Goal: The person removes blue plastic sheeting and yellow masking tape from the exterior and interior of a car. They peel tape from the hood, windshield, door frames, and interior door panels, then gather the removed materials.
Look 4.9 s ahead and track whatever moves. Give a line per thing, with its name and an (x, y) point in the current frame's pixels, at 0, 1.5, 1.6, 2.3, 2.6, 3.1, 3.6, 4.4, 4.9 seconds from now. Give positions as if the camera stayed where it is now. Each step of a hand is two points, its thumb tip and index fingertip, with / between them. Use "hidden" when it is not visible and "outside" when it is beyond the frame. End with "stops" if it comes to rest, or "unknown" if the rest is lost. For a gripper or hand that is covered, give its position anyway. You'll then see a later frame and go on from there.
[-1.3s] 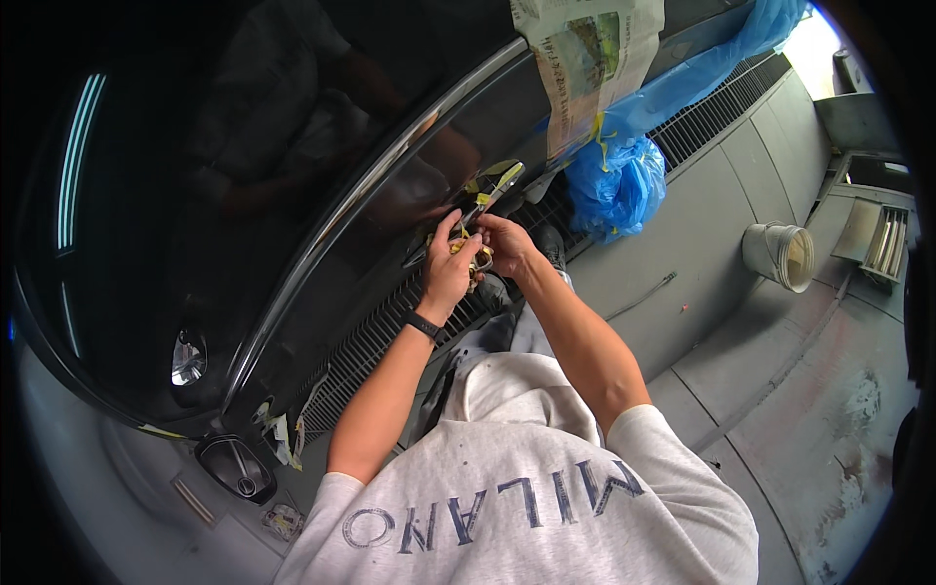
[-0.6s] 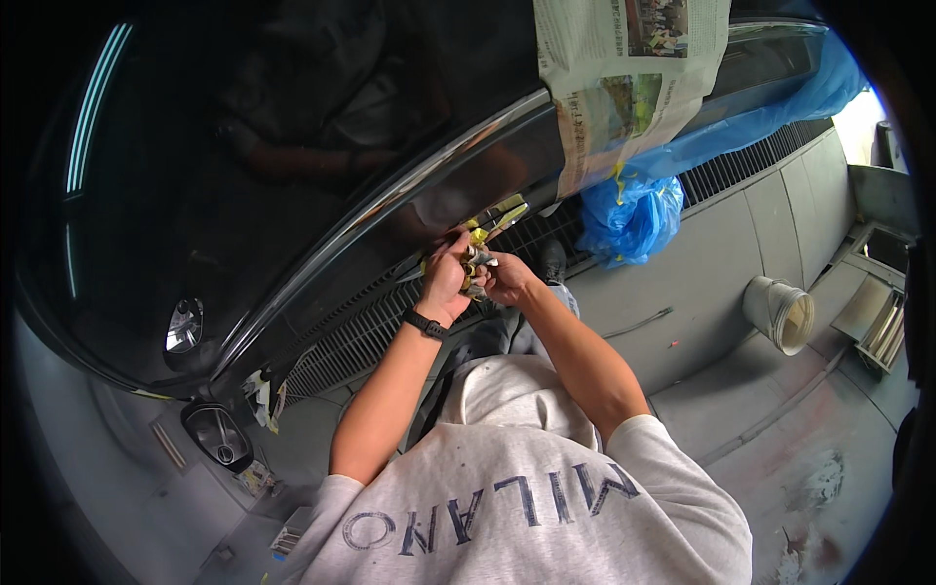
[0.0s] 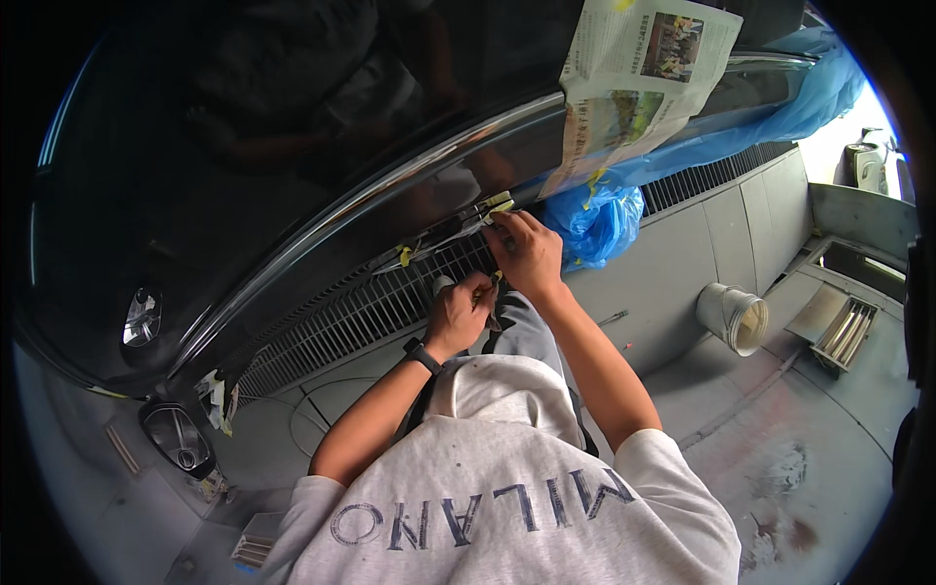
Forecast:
crumpled wad of yellow masking tape: (487, 297) (458, 324) stops
left hand: (491, 289)/(485, 290) (464, 320)/(459, 322) stops

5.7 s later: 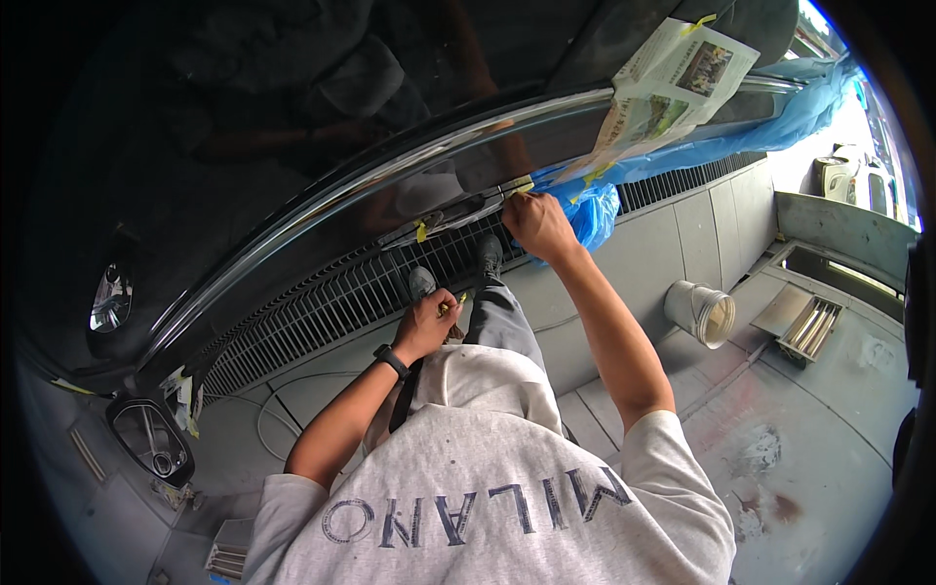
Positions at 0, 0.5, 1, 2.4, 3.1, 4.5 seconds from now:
crumpled wad of yellow masking tape: (453, 312) (450, 315) (457, 315) (464, 311) (467, 311) (485, 286)
strip of yellow masking tape: (521, 186) (521, 186) (522, 184) (521, 181) (530, 189) (518, 257)
left hand: (461, 307)/(452, 307) (460, 308)/(452, 309) (468, 310)/(459, 311) (475, 309)/(466, 309) (478, 306)/(470, 307) (481, 249)/(484, 266)
right hand: (509, 206)/(518, 211) (516, 202)/(518, 209) (504, 191)/(505, 213) (499, 186)/(512, 202) (533, 198)/(541, 202) (504, 272)/(504, 268)

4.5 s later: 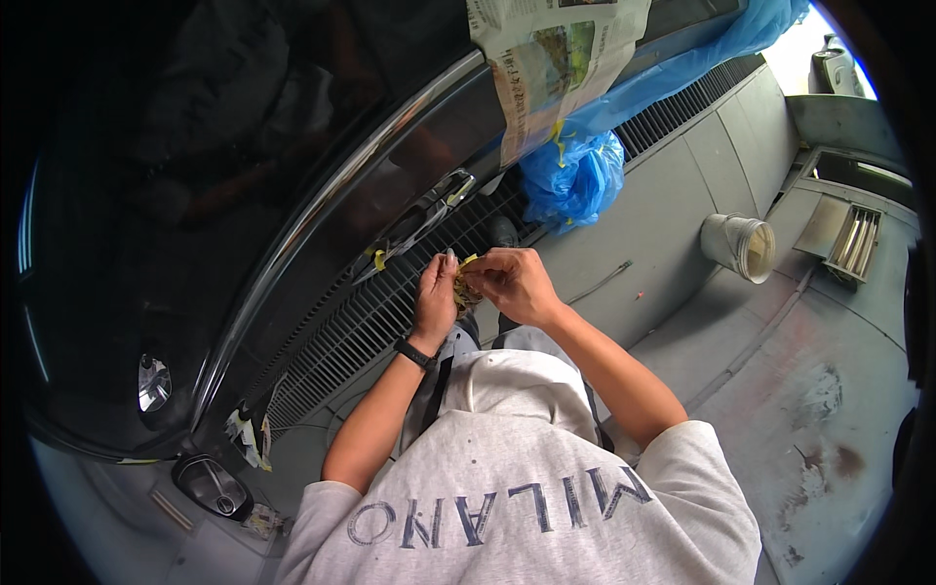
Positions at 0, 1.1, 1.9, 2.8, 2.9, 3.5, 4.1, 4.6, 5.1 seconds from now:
crumpled wad of yellow masking tape: (464, 290) (431, 303) (426, 322) (438, 329) (436, 330) (437, 327) (441, 303) (443, 313) (454, 312)
left hand: (449, 255)/(459, 270) (416, 277)/(431, 260) (423, 301)/(436, 291) (434, 310)/(447, 305) (432, 311)/(446, 306) (433, 308)/(447, 304) (429, 272)/(446, 265) (434, 294)/(444, 283) (443, 295)/(453, 287)
right hand: (473, 274)/(473, 269) (470, 233)/(470, 223) (456, 193)/(464, 190) (460, 190)/(468, 185) (462, 190)/(469, 186) (466, 199)/(470, 196) (446, 282)/(443, 275) (460, 197)/(471, 206) (463, 195)/(472, 209)

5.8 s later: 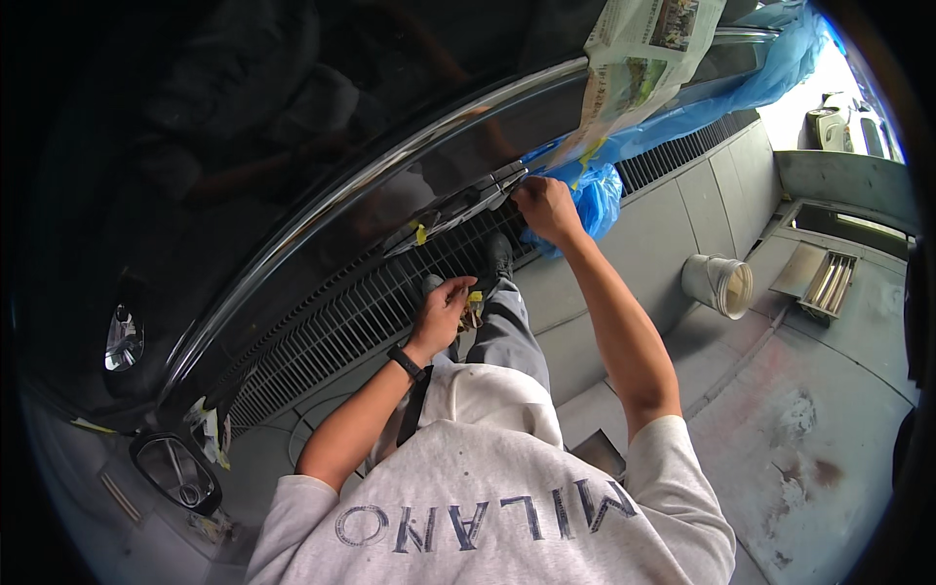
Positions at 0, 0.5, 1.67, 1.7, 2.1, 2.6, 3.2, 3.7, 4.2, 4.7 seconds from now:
crumpled wad of yellow masking tape: (472, 307) (472, 309) (465, 310) (465, 310) (464, 318) (459, 315) (464, 320) (455, 312) (449, 292) (448, 265)
left hand: (465, 289)/(475, 284) (465, 290)/(474, 284) (461, 292)/(471, 287) (460, 292)/(470, 288) (458, 299)/(468, 295) (454, 296)/(465, 292) (458, 300)/(468, 297) (444, 285)/(462, 289) (430, 268)/(438, 289) (439, 246)/(427, 244)
right hand: (515, 189)/(523, 197) (510, 195)/(519, 197) (504, 184)/(500, 199) (505, 183)/(500, 198) (498, 184)/(503, 200) (502, 195)/(504, 194) (505, 198)/(510, 197) (489, 268)/(489, 261) (457, 282)/(451, 278) (498, 252)/(489, 248)

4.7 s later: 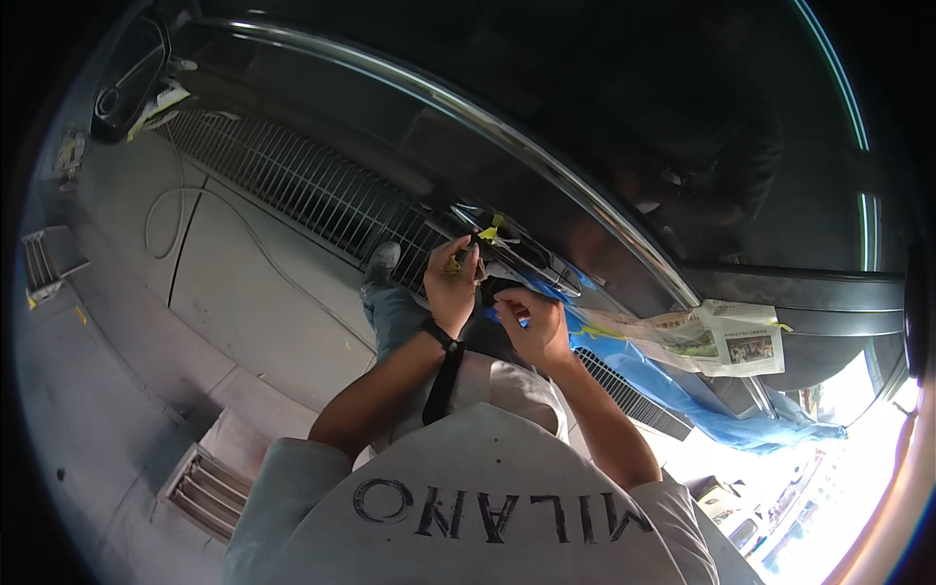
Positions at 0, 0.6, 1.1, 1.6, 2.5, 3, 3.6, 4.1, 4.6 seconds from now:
crumpled wad of yellow masking tape: (462, 266) (488, 260) (483, 255) (473, 259) (499, 259) (485, 273) (470, 287) (452, 301) (501, 311)
small scrap of yellow masking tape: (490, 233) (488, 234) (487, 235) (487, 236) (512, 255) hidden hidden hidden hidden
left hand: (477, 250)/(472, 238) (491, 238)/(487, 232) (486, 234)/(488, 232) (478, 237)/(483, 237) (508, 255)/(506, 240) (475, 270)/(473, 255) (485, 289)/(505, 261) (467, 289)/(462, 279) (523, 297)/(507, 285)
right hand: (503, 306)/(501, 296) (538, 342)/(534, 338) (540, 339)/(535, 336) (543, 344)/(539, 339) (526, 326)/(513, 320) (485, 273)/(476, 258) (455, 281)/(444, 277) (469, 312)/(466, 308) (519, 301)/(519, 281)

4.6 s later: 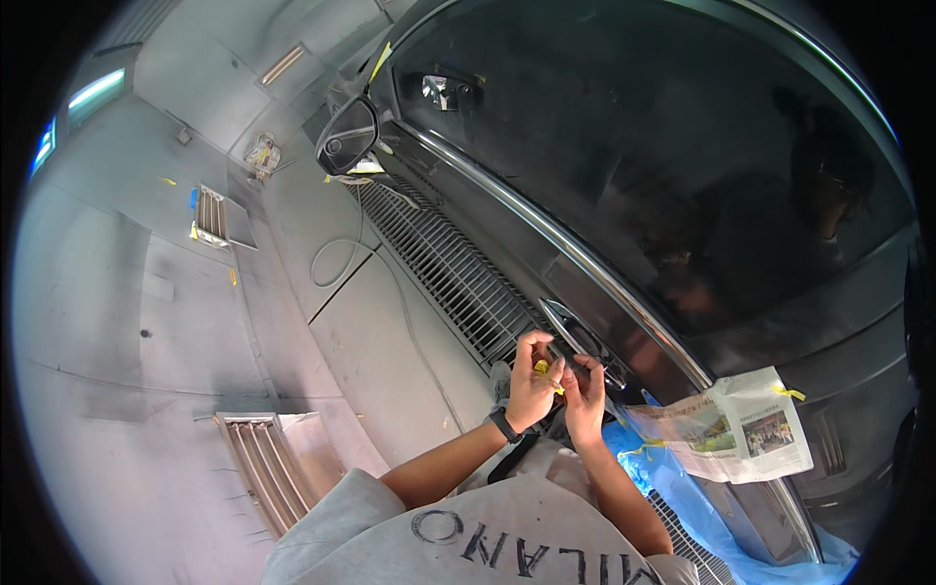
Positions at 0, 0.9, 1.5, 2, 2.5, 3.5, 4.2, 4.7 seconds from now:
crumpled wad of yellow masking tape: (548, 373) (586, 495) (528, 538) (535, 559) (515, 545) hidden hidden hidden
dark car door: (563, 234) (582, 250) (565, 249) (432, 278) (366, 387) (334, 336) (332, 330) (329, 329)
left hand: (565, 361)/(553, 348) (575, 359)/(585, 343) (549, 364)/(557, 359) (427, 407)/(441, 390) (309, 519)/(284, 484) unknown
right hand: (566, 373)/(573, 361) (599, 486)/(587, 482) (540, 534)/(525, 527) (546, 558)/(531, 551) (519, 534)/(512, 535) (447, 463)/(449, 457) stops

